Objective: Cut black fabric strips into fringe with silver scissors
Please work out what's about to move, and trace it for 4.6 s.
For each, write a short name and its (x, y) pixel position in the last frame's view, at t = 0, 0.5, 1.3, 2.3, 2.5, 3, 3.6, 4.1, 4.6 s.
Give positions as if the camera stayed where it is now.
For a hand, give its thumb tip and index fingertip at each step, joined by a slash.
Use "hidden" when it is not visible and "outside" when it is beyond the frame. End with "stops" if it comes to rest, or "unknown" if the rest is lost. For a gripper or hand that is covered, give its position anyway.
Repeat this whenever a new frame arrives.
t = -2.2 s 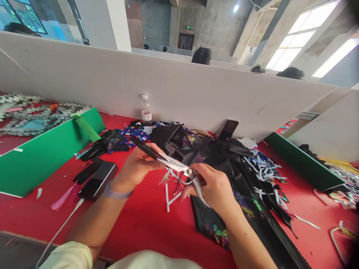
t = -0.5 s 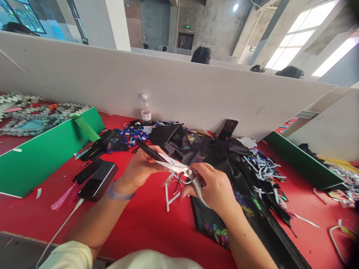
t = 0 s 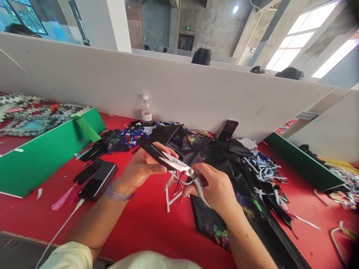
left hand: (169, 168)/(167, 158) (168, 163)/(161, 160) (169, 163)/(162, 160) (171, 164)/(164, 164) (171, 164)/(163, 163) (167, 161)/(161, 159) (169, 162)/(162, 162) stops

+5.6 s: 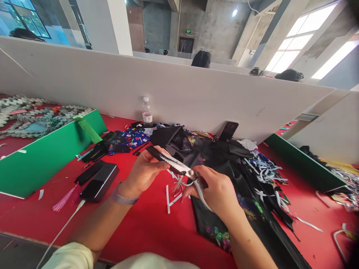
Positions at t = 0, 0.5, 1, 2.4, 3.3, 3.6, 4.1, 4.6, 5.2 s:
folded black fabric strip: (164, 159) (165, 160) (165, 160) (169, 163) stops
left hand: (171, 164)/(167, 160) (168, 160)/(163, 155) (168, 159)/(164, 156) (170, 162)/(165, 158) (173, 164)/(168, 160) (173, 165)/(168, 161) (168, 160)/(167, 155) (166, 158)/(163, 153) (166, 157)/(164, 153)

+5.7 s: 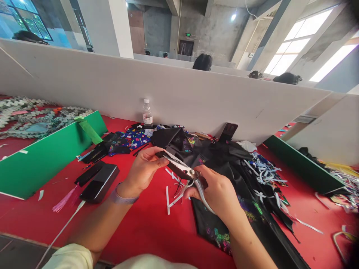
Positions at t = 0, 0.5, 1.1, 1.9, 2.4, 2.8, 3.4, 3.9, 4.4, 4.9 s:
left hand: (170, 160)/(166, 154) (171, 160)/(167, 154) (172, 162)/(170, 155) (171, 158)/(171, 155) (173, 160)/(173, 161) (173, 160)/(172, 162) (171, 160)/(173, 161) (170, 159)/(170, 162) stops

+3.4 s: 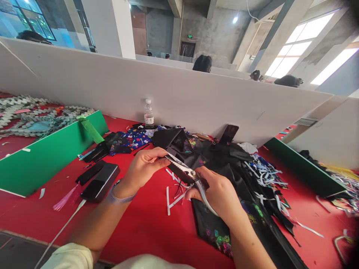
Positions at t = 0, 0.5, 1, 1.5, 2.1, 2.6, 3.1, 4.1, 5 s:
silver scissors: (193, 174) (193, 174) (193, 174) (192, 174) (192, 174) (192, 175) (192, 175) (192, 175) (205, 159)
folded black fabric strip: (179, 170) (179, 171) (180, 171) (179, 172) (181, 174) (181, 175) (181, 176) (179, 176) (177, 155)
left hand: (173, 160)/(175, 161) (172, 159)/(172, 162) (174, 162)/(175, 163) (173, 162)/(173, 165) (175, 165)/(177, 166) (175, 165)/(174, 168) (175, 166)/(176, 168) (175, 166)/(173, 169) (170, 157)/(172, 155)
right hand: (185, 187)/(194, 178) (183, 190)/(194, 181) (185, 187)/(194, 179) (184, 188)/(194, 180) (184, 188)/(194, 178) (182, 190)/(195, 182) (183, 190)/(195, 181) (181, 193)/(194, 184) (194, 165)/(195, 162)

